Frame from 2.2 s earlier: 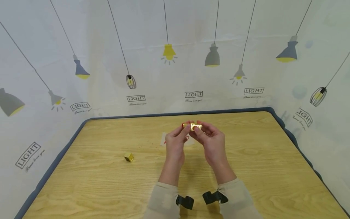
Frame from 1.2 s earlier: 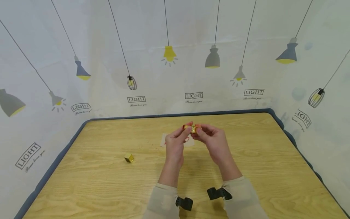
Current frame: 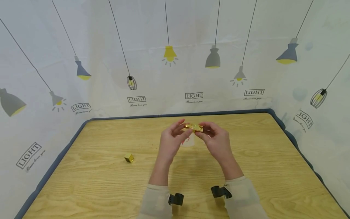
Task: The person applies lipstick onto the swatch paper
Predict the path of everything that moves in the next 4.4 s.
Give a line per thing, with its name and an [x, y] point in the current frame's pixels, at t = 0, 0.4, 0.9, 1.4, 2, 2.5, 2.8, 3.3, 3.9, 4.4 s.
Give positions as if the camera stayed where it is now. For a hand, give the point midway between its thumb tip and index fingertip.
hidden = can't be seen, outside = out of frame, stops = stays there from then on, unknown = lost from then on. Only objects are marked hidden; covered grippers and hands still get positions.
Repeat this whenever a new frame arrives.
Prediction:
gold lipstick tube: [195, 128] [196, 128] [198, 128] [200, 129] [201, 130] [202, 131] [202, 131] [202, 130] [201, 130] [199, 131]
gold and black lipstick cap: [130, 158] [130, 158] [130, 158] [130, 158] [130, 158] [132, 157] [132, 153] [138, 145] [153, 133] [177, 133]
left hand: [188, 123] [181, 127] [163, 128] [137, 137] [131, 151] [133, 151] [134, 149] [139, 142] [152, 131] [173, 131]
right hand: [197, 128] [198, 128] [200, 128] [201, 129] stops

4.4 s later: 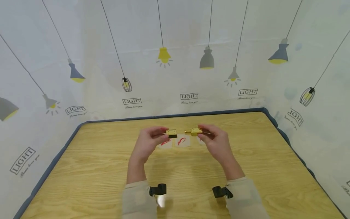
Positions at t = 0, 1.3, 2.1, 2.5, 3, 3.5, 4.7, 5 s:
gold and black lipstick cap: [172, 134] [177, 134] [180, 135] stops
left hand: [169, 132] [174, 133] [176, 134] stops
right hand: [197, 129] [195, 131] [194, 132] [193, 132] [192, 133] [191, 133] [197, 134] [197, 133]

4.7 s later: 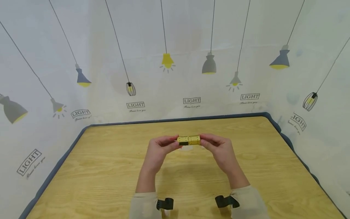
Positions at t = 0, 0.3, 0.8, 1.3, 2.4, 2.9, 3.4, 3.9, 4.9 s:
gold lipstick tube: [194, 141] [194, 140] [193, 141] [197, 139] [198, 139] [198, 140] [196, 139] [199, 137] [197, 149]
gold and black lipstick cap: [183, 141] [183, 140] [182, 141] [186, 140] [187, 140] [187, 141] [186, 139] [189, 135] [196, 138]
left hand: [179, 138] [179, 138] [179, 138] [182, 138] [183, 138] [183, 138] [182, 135] [185, 134] [197, 136]
right hand: [199, 137] [199, 136] [198, 137] [202, 136] [202, 135] [202, 136] [200, 135] [196, 137] [194, 151]

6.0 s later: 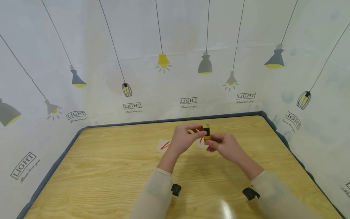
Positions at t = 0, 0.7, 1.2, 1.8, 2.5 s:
gold lipstick tube: [207, 140] [216, 136] [218, 140] [219, 142] [220, 143]
gold and black lipstick cap: [206, 130] [216, 128] [218, 132] [220, 135] [220, 136]
left hand: [204, 129] [214, 126] [216, 131] [217, 133] [217, 133]
right hand: [204, 140] [214, 135] [216, 138] [217, 141] [217, 141]

